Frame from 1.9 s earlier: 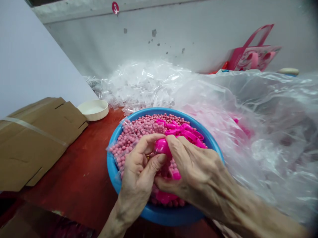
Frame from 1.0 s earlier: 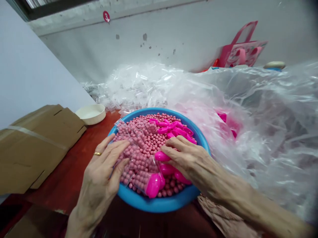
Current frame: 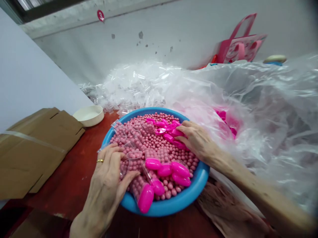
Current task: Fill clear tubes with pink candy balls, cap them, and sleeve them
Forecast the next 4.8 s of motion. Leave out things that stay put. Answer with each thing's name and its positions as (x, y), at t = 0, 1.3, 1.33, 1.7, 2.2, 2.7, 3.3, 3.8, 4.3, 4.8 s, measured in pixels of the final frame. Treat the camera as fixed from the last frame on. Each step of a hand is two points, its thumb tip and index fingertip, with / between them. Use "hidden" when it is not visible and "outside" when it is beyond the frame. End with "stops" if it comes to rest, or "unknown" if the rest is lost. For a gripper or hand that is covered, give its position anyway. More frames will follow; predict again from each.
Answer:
clear tube of pink candy balls: (131, 165) (156, 150) (156, 150) (155, 151) (147, 155) (144, 150) (143, 154) (140, 160) (176, 151) (162, 154)
pink oval cap: (177, 133) (165, 134) (163, 135) (157, 141) (148, 142) (146, 137) (145, 140) (143, 145) (175, 141) (171, 158)
left hand: (133, 165)/(128, 160) (162, 147)/(159, 144) (163, 147)/(160, 144) (165, 154)/(164, 146) (155, 146)/(151, 134) (151, 141)/(145, 128) (151, 145)/(148, 132) (152, 146)/(148, 139) (129, 166)/(130, 155) (131, 168)/(138, 162)
right hand: (176, 136)/(177, 139) (170, 139)/(163, 132) (170, 139)/(163, 133) (168, 143)/(153, 139) (149, 159)/(150, 146) (156, 153)/(157, 132) (148, 158)/(148, 135) (145, 160)/(143, 144) (180, 150)/(170, 134) (185, 149)/(169, 145)

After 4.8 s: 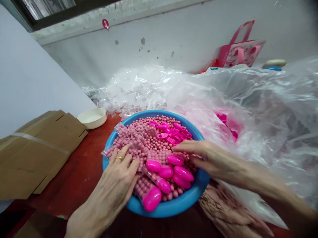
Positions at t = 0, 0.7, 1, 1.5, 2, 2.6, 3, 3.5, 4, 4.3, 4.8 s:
clear tube of pink candy balls: (135, 161) (148, 143) (151, 135) (150, 140) (152, 145) (147, 141) (150, 145) (153, 147) (152, 146) (150, 144) (147, 143)
pink oval cap: hidden (158, 134) (162, 134) (161, 129) (154, 134) (164, 138) (155, 129) (164, 123) (159, 130) (165, 118) (163, 144)
left hand: (134, 169)/(140, 163) (152, 136)/(151, 136) (155, 135)/(148, 131) (156, 142)/(152, 133) (159, 145)/(158, 135) (152, 143)/(147, 134) (158, 148)/(155, 139) (155, 148)/(154, 139) (155, 146)/(154, 138) (156, 144)/(151, 137) (154, 145)/(147, 137)
right hand: (187, 151)/(171, 147) (158, 138)/(159, 142) (158, 139)/(158, 143) (161, 133)/(157, 136) (161, 134)/(155, 141) (164, 143)/(170, 146) (148, 135)/(152, 141) (153, 128)/(160, 135) (150, 138)/(150, 142) (154, 124)/(156, 132) (161, 146)/(167, 152)

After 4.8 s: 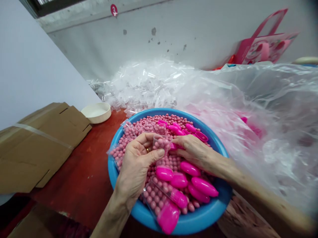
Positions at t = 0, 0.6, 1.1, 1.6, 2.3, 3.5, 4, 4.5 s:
clear tube of pink candy balls: (161, 147) (164, 148) (166, 147) (165, 151) (167, 155) (164, 156) (160, 154) (140, 182)
pink oval cap: (175, 146) (173, 134) (171, 131) (168, 139) (168, 142) (164, 141) (158, 138) (143, 167)
left hand: (169, 150)/(161, 139) (175, 154)/(170, 141) (174, 152)/(168, 141) (174, 151)/(173, 141) (174, 152)/(173, 136) (174, 151)/(167, 133) (165, 142)/(160, 130) (146, 174)/(141, 161)
right hand: (172, 149)/(180, 155) (165, 139)/(159, 140) (172, 131)/(173, 141) (177, 142)/(166, 131) (162, 162)/(169, 150) (164, 158)/(163, 147) (158, 160)/(154, 135) (168, 165)/(161, 151)

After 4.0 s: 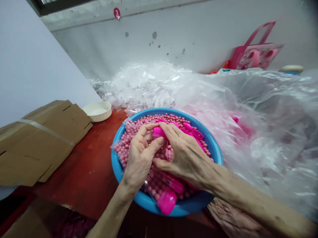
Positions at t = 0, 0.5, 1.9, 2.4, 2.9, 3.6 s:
clear tube of pink candy balls: (160, 147) (143, 168) (152, 180) stops
pink oval cap: (159, 133) (147, 156) (159, 179) stops
clear tube of pink candy balls: hidden hidden (144, 149) (144, 146) (149, 148) (154, 144)
left hand: (166, 135)/(161, 125) (149, 163)/(145, 151) (131, 169)/(140, 160) (132, 148)/(138, 146) (138, 145)/(142, 141) (148, 147)/(149, 139)
right hand: (159, 153)/(156, 131) (168, 156)/(162, 144) (155, 143)/(150, 143) (145, 144)/(145, 143) (154, 141)/(153, 145) (154, 142)/(154, 144)

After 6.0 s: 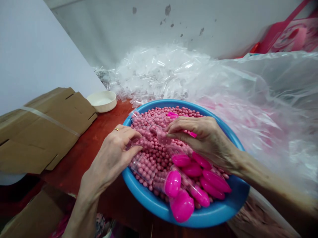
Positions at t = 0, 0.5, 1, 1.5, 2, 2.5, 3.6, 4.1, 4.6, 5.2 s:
clear tube of pink candy balls: (163, 136) (165, 143) hidden hidden hidden hidden hidden hidden hidden hidden
clear tube of pink candy balls: (140, 143) (139, 142) (157, 140) (174, 141) (175, 143) (176, 146) (171, 147) (168, 148) (178, 153) (172, 153)
pink oval cap: hidden hidden hidden (193, 137) (197, 132) (188, 132) (180, 140) (174, 139) (189, 147) (175, 139)
left hand: (142, 145)/(143, 141) (147, 144)/(145, 130) (159, 145)/(160, 140) (178, 142)/(173, 136) (182, 149)/(179, 136) (182, 151)/(188, 142) (179, 151)/(180, 142) (177, 149)/(179, 142) (186, 156)/(186, 147) (175, 142)/(176, 122)
right hand: (170, 134)/(170, 142) (172, 140)/(173, 145) (207, 123)/(200, 123) (198, 137)/(195, 142) (197, 130)/(196, 132) (187, 130)/(183, 127) (181, 156)/(174, 134) (168, 154)/(169, 152) (185, 93)/(166, 123) (164, 162)/(169, 128)

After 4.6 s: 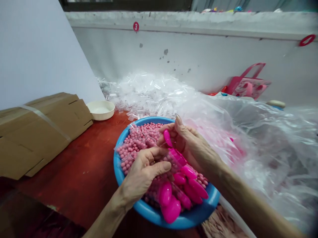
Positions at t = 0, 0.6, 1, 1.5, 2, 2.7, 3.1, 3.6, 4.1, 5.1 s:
clear tube of pink candy balls: (170, 161) (166, 162) (162, 160) (162, 162) (161, 163) (170, 164) (178, 146) (173, 155) (174, 154) hidden
pink oval cap: (178, 157) (168, 150) (164, 147) (162, 149) (163, 149) (172, 152) (185, 140) (175, 160) (176, 159) hidden
clear tube of pink candy balls: hidden hidden hidden hidden hidden hidden hidden (139, 164) (139, 164) (155, 161)
pink oval cap: hidden hidden hidden hidden hidden hidden hidden hidden (184, 149) (168, 148)
left hand: (176, 163)/(177, 156) (169, 151)/(171, 136) (164, 146)/(164, 139) (166, 152)/(166, 144) (166, 148)/(167, 142) (175, 159)/(177, 148) (155, 148)/(153, 133) (142, 162)/(142, 150) (138, 171)/(140, 170) (159, 162)/(156, 149)
right hand: (178, 118)/(164, 136) (158, 169)/(165, 141) (157, 163)/(161, 139) (159, 164)/(162, 142) (156, 164)/(160, 145) (177, 154)/(170, 163) (187, 143)/(182, 144) (179, 160)/(177, 168) (184, 144)/(180, 146) (175, 153)/(164, 155)

